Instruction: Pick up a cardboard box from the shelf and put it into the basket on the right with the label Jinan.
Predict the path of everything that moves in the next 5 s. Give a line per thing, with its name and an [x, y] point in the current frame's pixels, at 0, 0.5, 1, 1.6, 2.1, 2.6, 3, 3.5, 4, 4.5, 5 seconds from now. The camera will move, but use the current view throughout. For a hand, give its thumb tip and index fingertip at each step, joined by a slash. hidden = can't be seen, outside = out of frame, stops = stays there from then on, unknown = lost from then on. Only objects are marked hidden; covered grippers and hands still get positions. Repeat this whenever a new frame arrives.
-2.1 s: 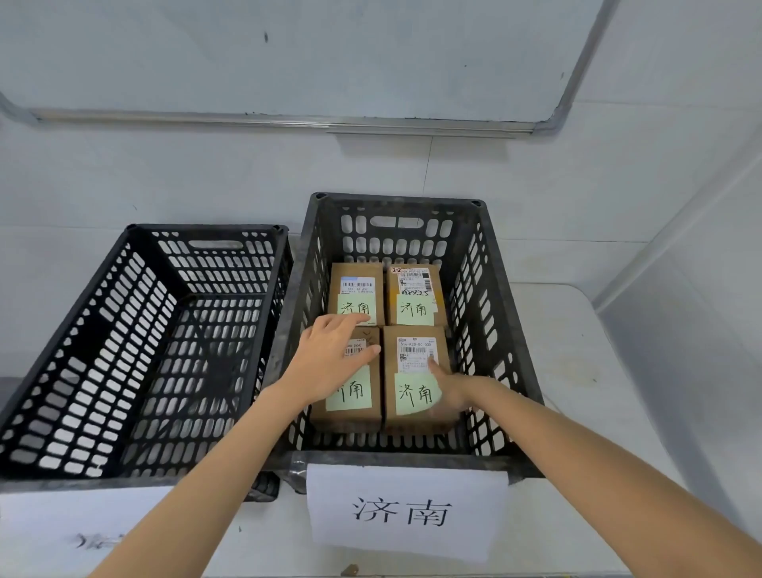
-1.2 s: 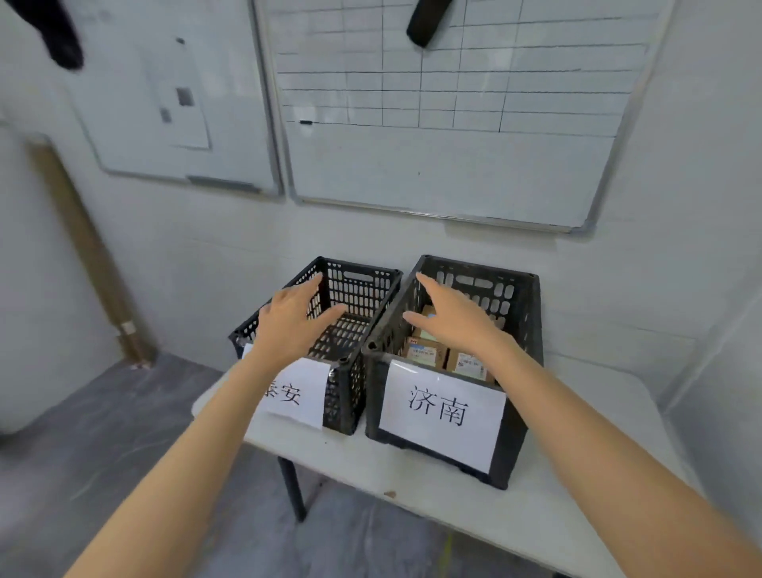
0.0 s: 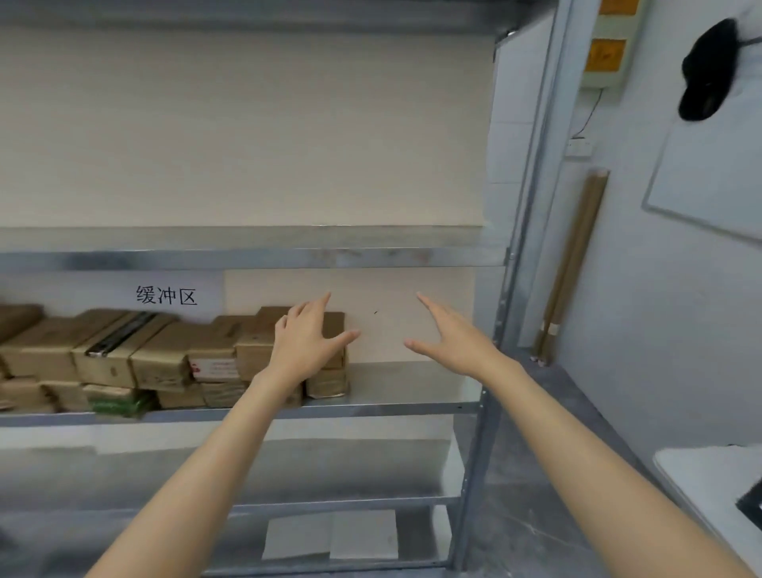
small brown cardboard box with green Jinan note: [332, 334] [332, 334] [324, 333] [327, 331] [374, 327] [536, 341] outside outside outside outside outside
left hand: [357, 324]/[326, 286] [321, 335]/[301, 304] [318, 350]/[303, 325] [319, 337]/[306, 317] [365, 342]/[351, 316] [516, 332]/[501, 318] outside outside outside outside outside
right hand: [405, 339]/[420, 289] [333, 336]/[350, 304] [325, 355]/[339, 317] [324, 347]/[340, 314] [365, 353]/[389, 305] [519, 364]/[590, 311] outside outside unknown

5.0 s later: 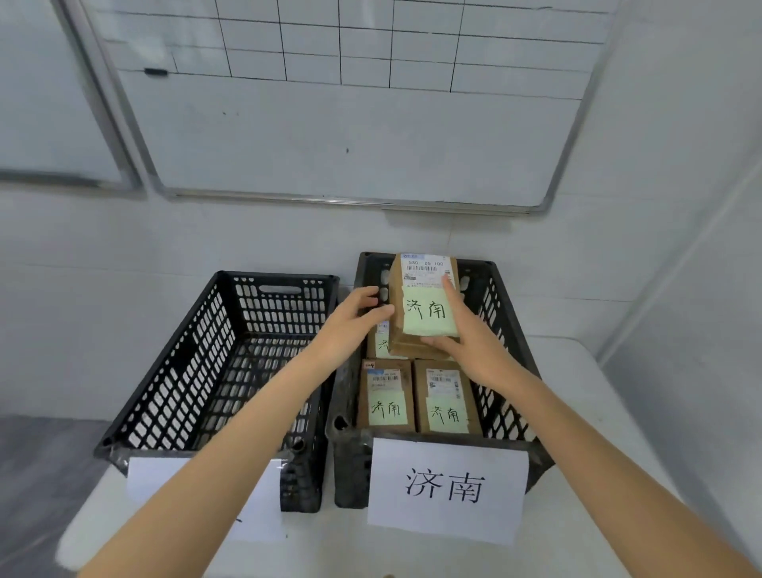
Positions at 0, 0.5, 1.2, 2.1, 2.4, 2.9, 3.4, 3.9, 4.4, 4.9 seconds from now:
small brown cardboard box with green Jinan note: [424, 305] [412, 372] [396, 428] [393, 432] [389, 435] [389, 439] [392, 438] [387, 439] [386, 437] [392, 439]
left hand: [390, 305]/[381, 286] [359, 320]/[361, 312] [354, 324]/[357, 317] [385, 395]/[414, 370] [378, 403]/[418, 373] [383, 411]/[423, 376] [382, 406]/[422, 377] [374, 400]/[423, 382] [373, 399]/[424, 384] [370, 398]/[420, 379]
right hand: [424, 338]/[446, 271] [438, 392]/[417, 334] [439, 412]/[391, 416] [432, 437]/[389, 403] [413, 443]/[387, 396] [415, 449]/[384, 402] [415, 449]/[386, 404] [407, 445]/[380, 407] [410, 447]/[384, 408] [428, 395]/[425, 404]

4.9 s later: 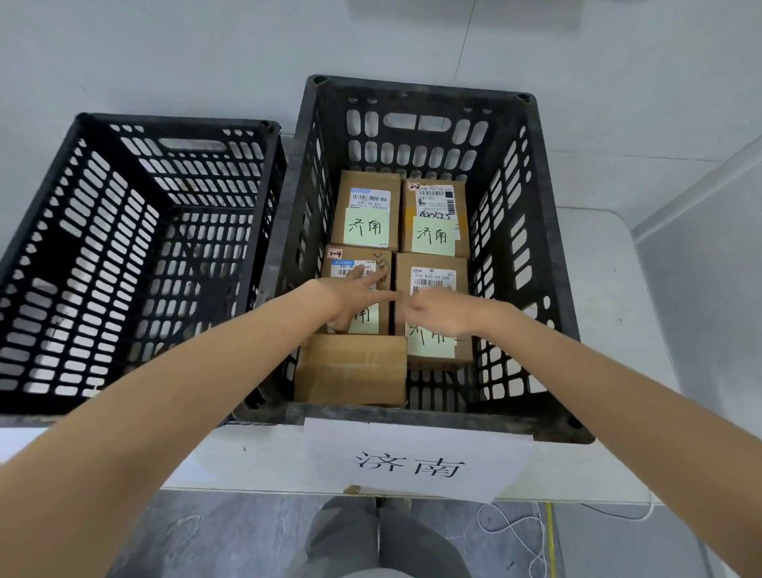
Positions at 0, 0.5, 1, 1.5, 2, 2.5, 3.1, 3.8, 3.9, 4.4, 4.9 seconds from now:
left hand: [328, 313]/[399, 285] [329, 315]/[396, 283] [335, 335]/[388, 281] [352, 336]/[389, 286] [380, 303]/[394, 268] [388, 224]/[385, 181] [154, 546]/outside unknown
right hand: [405, 317]/[401, 322] [416, 350]/[391, 328] [380, 386]/[365, 341] [382, 388]/[350, 365] [382, 382]/[355, 351] [398, 255]/[396, 215] [188, 524]/[220, 305] unknown

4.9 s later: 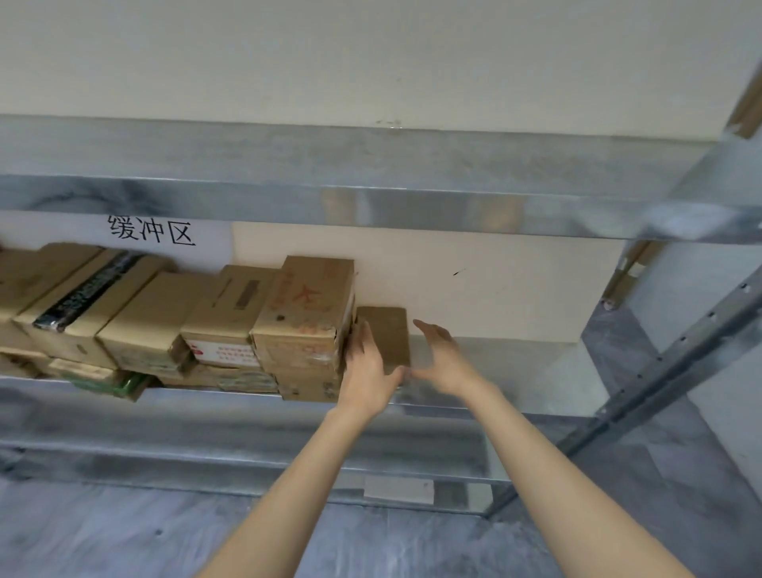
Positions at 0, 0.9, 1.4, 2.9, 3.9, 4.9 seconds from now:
small taped cardboard box with green Jinan note: [386, 338] [409, 353] [586, 375] hidden hidden hidden
left hand: [407, 363]/[361, 318] [427, 389]/[388, 331] [572, 389]/[531, 331] unknown
right hand: [400, 370]/[417, 321] [412, 389]/[431, 331] [584, 450]/[682, 325] unknown

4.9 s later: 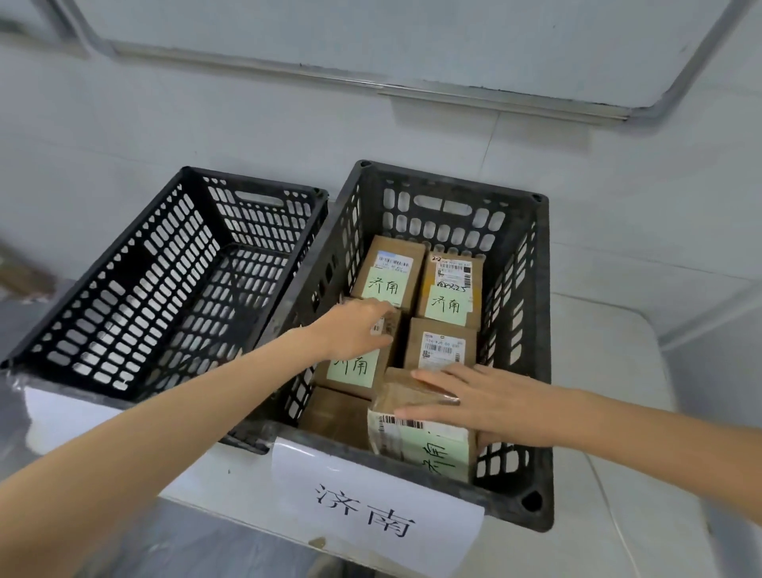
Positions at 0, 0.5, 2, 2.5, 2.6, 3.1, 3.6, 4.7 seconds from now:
left hand: [391, 335]/[396, 307] [415, 370]/[438, 347] [402, 379]/[452, 371] [402, 380]/[451, 371] [407, 380]/[453, 371] [394, 376]/[443, 376] [395, 385]/[445, 374] [411, 394]/[437, 368]
right hand: [471, 421]/[398, 402] [471, 454]/[408, 404] [458, 468]/[400, 414] [458, 471]/[403, 420] [458, 471]/[403, 421] [456, 470]/[407, 420] [457, 468]/[402, 430] [424, 452]/[398, 425]

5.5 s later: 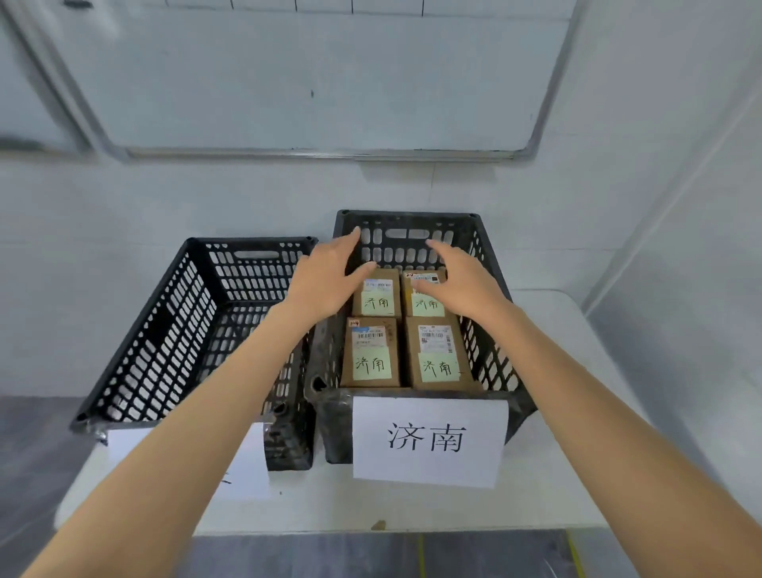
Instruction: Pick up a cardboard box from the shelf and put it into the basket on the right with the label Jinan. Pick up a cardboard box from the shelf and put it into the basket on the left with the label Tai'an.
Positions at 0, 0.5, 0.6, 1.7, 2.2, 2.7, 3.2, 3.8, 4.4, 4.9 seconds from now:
left hand: [373, 260]/[358, 224] [192, 355]/[125, 284] [77, 452]/outside unknown
right hand: [410, 280]/[427, 235] [276, 357]/[298, 258] [191, 431]/[218, 303] unknown

